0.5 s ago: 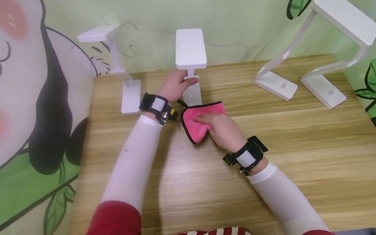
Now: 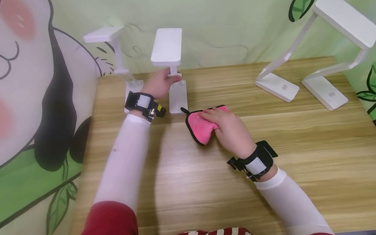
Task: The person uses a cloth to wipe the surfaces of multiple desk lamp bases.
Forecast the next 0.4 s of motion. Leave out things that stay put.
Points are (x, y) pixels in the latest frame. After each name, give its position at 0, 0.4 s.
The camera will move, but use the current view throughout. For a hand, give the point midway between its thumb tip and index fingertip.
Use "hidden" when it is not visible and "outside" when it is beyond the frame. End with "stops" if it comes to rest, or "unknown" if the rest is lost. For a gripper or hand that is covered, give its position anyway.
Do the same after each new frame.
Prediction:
small white desk lamp: (173, 69) (158, 67)
left hand: (180, 79) (166, 77)

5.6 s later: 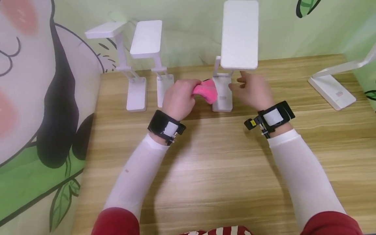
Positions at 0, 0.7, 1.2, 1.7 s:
pink cloth with black trim: (204, 91) (214, 98) (217, 96) (247, 86)
left hand: (194, 92) (209, 98) (204, 98) (209, 67)
right hand: (225, 80) (210, 85) (219, 91) (250, 89)

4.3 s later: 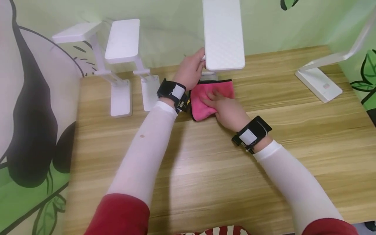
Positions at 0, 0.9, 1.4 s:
pink cloth with black trim: (210, 99) (210, 99) (207, 91)
right hand: (202, 103) (204, 103) (201, 93)

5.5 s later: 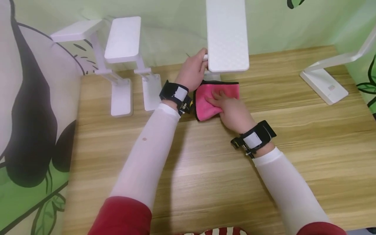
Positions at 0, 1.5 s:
pink cloth with black trim: (214, 99) (211, 91)
right hand: (208, 103) (205, 94)

